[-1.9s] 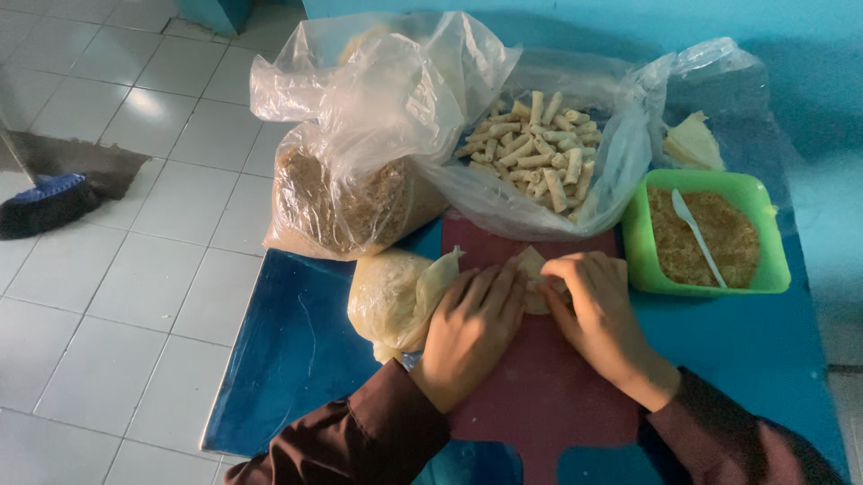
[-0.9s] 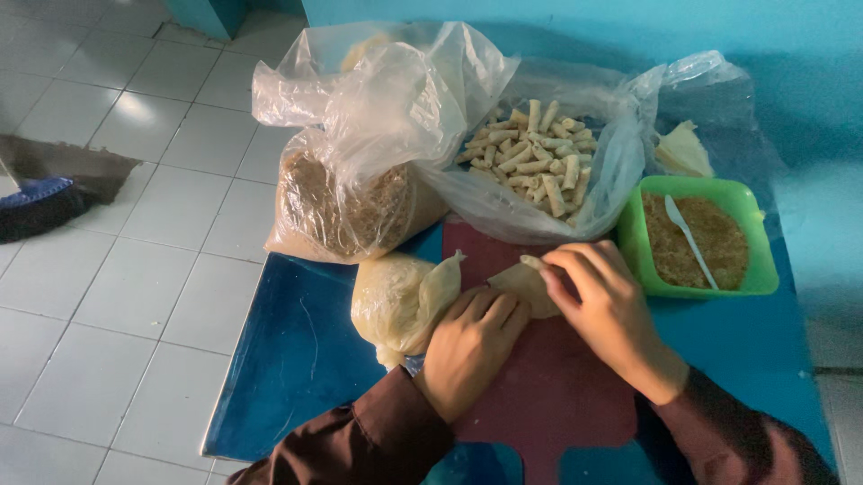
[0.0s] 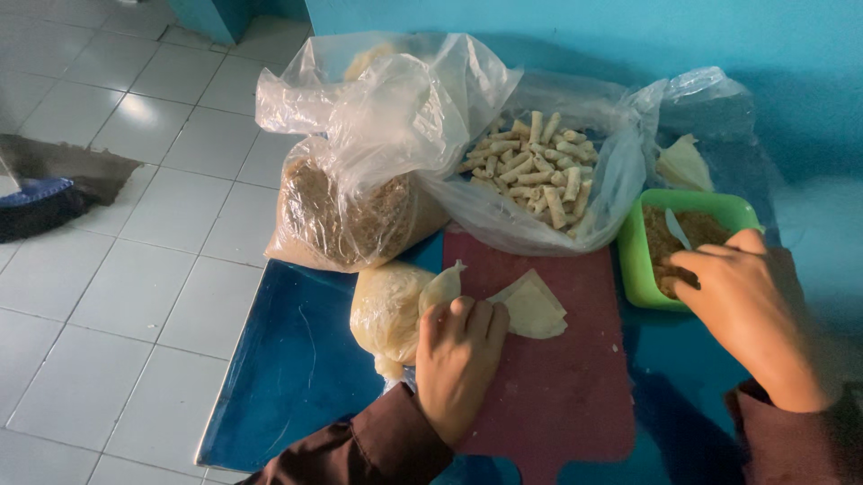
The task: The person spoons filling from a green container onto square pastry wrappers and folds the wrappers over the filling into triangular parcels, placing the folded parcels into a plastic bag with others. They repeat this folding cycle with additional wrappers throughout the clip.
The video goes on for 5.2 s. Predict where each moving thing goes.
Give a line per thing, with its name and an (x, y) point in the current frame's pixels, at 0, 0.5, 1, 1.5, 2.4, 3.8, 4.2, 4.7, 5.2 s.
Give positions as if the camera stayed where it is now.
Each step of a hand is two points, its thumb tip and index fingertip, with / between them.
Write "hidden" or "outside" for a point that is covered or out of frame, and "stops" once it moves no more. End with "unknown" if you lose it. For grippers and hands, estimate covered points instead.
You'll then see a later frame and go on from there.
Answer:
left hand: (493, 340)/(496, 310) (493, 333)/(491, 301) (502, 320)/(494, 302) (506, 330)/(507, 304) (522, 325)/(521, 297) (497, 330)/(507, 298) (499, 332)/(507, 306) (507, 333)/(519, 306) (517, 335)/(528, 313)
right hand: (675, 285)/(677, 265) (685, 265)/(688, 256) (535, 317)/(533, 304) (548, 330)/(534, 308) (674, 250)/(671, 238) (536, 325)/(524, 312) (534, 321)/(536, 306) (546, 318)/(543, 304) (552, 323)/(556, 312)

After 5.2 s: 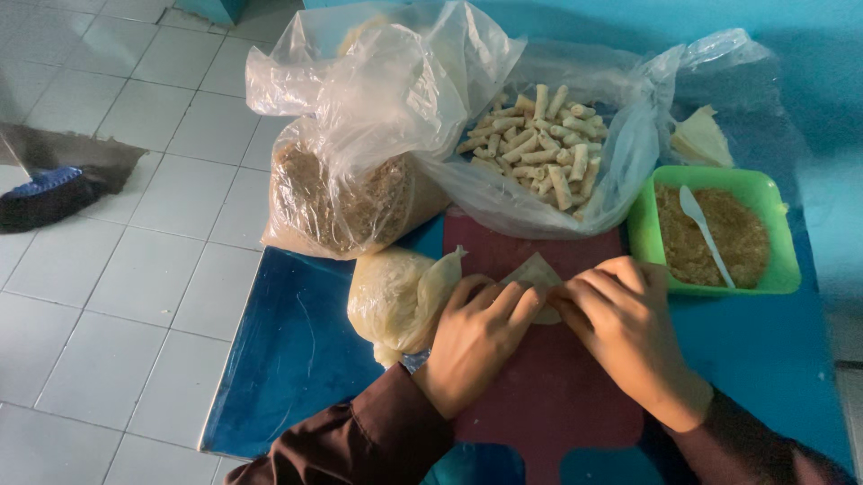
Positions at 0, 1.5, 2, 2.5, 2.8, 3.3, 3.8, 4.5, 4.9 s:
left hand: (522, 320)/(533, 297) (518, 321)/(523, 304) (503, 329)/(521, 309) (519, 312)/(523, 297) (526, 305)/(518, 288) (531, 299)/(522, 289) (521, 311)/(525, 299) (516, 305)/(523, 290) (522, 301)/(522, 287)
right hand: (559, 308)/(562, 296) (555, 316)/(552, 297) (573, 332)/(545, 308) (546, 333)/(545, 304) (547, 309)/(546, 292) (550, 306)/(547, 287) (551, 313)/(542, 294) (551, 298)/(549, 280) (548, 305)/(548, 285)

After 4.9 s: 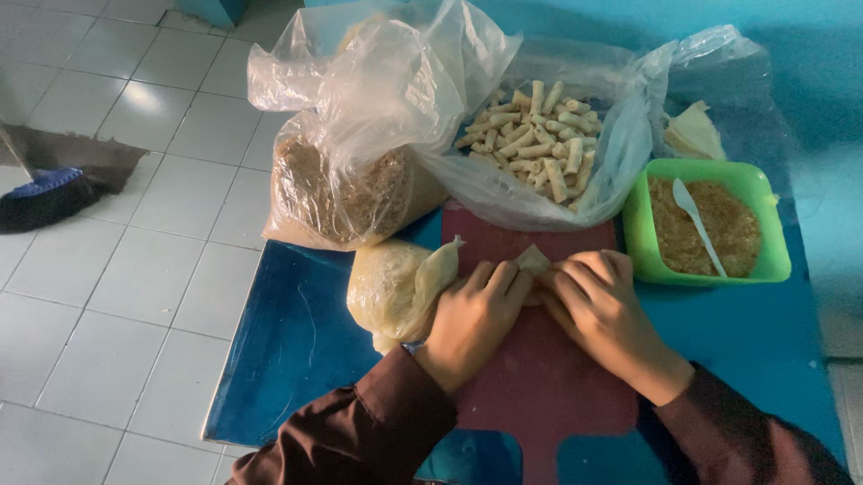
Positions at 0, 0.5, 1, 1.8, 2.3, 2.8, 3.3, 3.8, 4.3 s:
thin pastry wrapper: (533, 268) (535, 264) (535, 257) (541, 244) hidden hidden hidden hidden hidden
left hand: (519, 295)/(520, 282) (516, 295)/(521, 268) (519, 281)/(532, 236) (519, 318)/(526, 304) (513, 319)/(522, 301) (494, 306)/(496, 268) (509, 296)/(499, 277) (496, 303)/(496, 294) (507, 294)/(508, 275)
right hand: (546, 299)/(545, 279) (549, 286)/(544, 270) (561, 281)/(546, 261) (560, 257)/(554, 238) (661, 146)/(658, 132) (662, 220)/(661, 202) (668, 230)/(672, 220) (541, 298)/(533, 283) (548, 292)/(540, 279)

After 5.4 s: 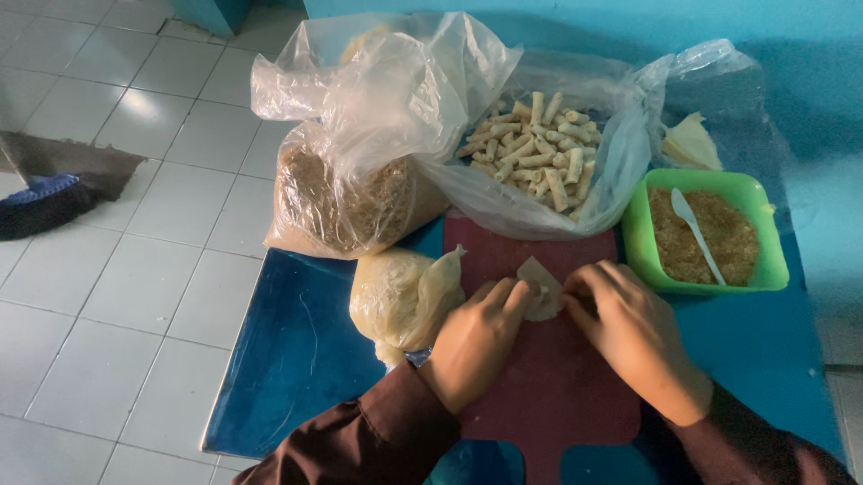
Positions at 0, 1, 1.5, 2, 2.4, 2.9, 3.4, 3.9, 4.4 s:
left hand: (516, 322)/(525, 299) (512, 333)/(535, 307) (513, 331)/(534, 305) (515, 327)/(530, 308) (519, 299)/(514, 288) (524, 292)/(522, 274) (513, 303)/(520, 287) (526, 305)/(530, 288) (519, 308)/(530, 279)
right hand: (564, 302)/(575, 288) (553, 302)/(552, 285) (560, 315)/(549, 298) (565, 324)/(538, 298) (537, 324)/(539, 293) (545, 300)/(545, 283) (545, 304)/(541, 282) (551, 312)/(549, 299) (546, 316)/(544, 298)

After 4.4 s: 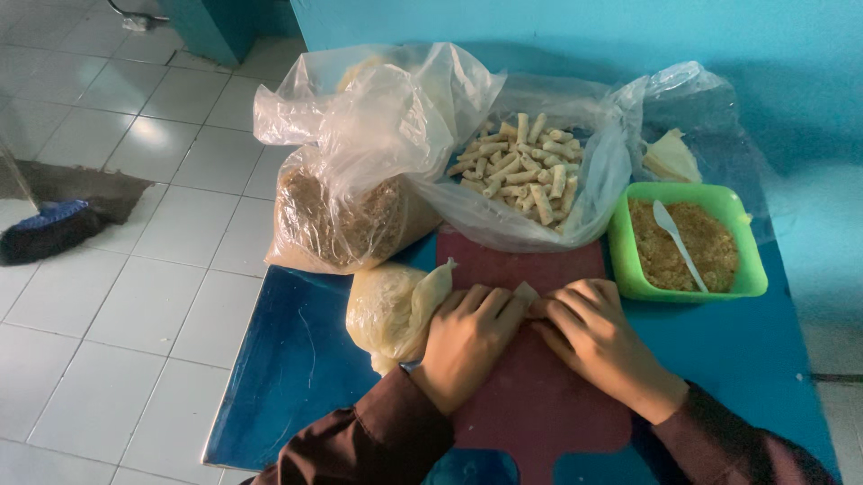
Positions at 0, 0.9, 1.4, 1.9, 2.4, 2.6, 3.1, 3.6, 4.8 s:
thin pastry wrapper: (529, 299) (525, 301) (522, 293) (534, 272) hidden hidden hidden hidden hidden
stack of pastry wrappers: (672, 158) (672, 158) (672, 158) (672, 158) (655, 163) (655, 163) (665, 159) (728, 116) (521, 341)
left hand: (514, 320)/(523, 291) (509, 322)/(519, 301) (513, 317)/(514, 274) (492, 328)/(501, 288) (498, 305)/(501, 284) (496, 304)/(500, 285) (492, 304)/(497, 285) (498, 307)/(517, 276) (512, 342)/(514, 344)
right hand: (541, 327)/(538, 310) (541, 321)/(535, 303) (555, 319)/(534, 289) (542, 276)/(548, 262) (640, 165)/(638, 146) (623, 172)/(639, 144) (624, 140)/(636, 133) (720, 91)/(724, 94) (536, 329)/(538, 317)

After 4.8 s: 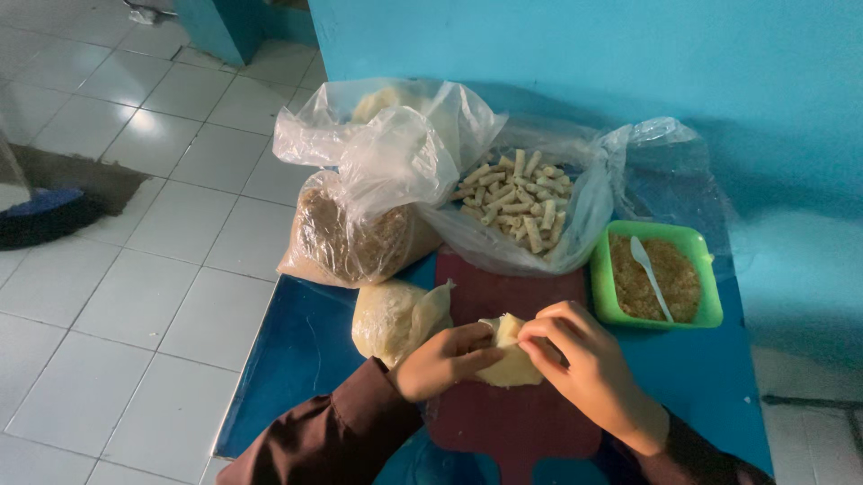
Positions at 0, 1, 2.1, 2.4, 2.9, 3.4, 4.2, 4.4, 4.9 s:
stack of pastry wrappers: (507, 354) (457, 358) (483, 355) (485, 344) (508, 348) (609, 307) (576, 373) (578, 306) (569, 286)
thin pastry wrapper: hidden (552, 332) (512, 322) (504, 309) (512, 306) stops
left hand: (498, 355)/(500, 357) (463, 307)/(491, 300) (469, 337)/(475, 344) (471, 325)/(479, 329) (503, 363)/(502, 341) (474, 313)/(485, 287) (478, 323)/(496, 294) (477, 343)/(497, 310) (485, 345)/(508, 303)
right hand: (521, 345)/(524, 334) (554, 327)/(544, 297) (521, 306)/(525, 298) (517, 294)/(523, 287) (525, 354)/(522, 316) (595, 337)/(605, 319) (586, 369)/(590, 343) (591, 317)/(591, 297) (592, 299)/(579, 271)

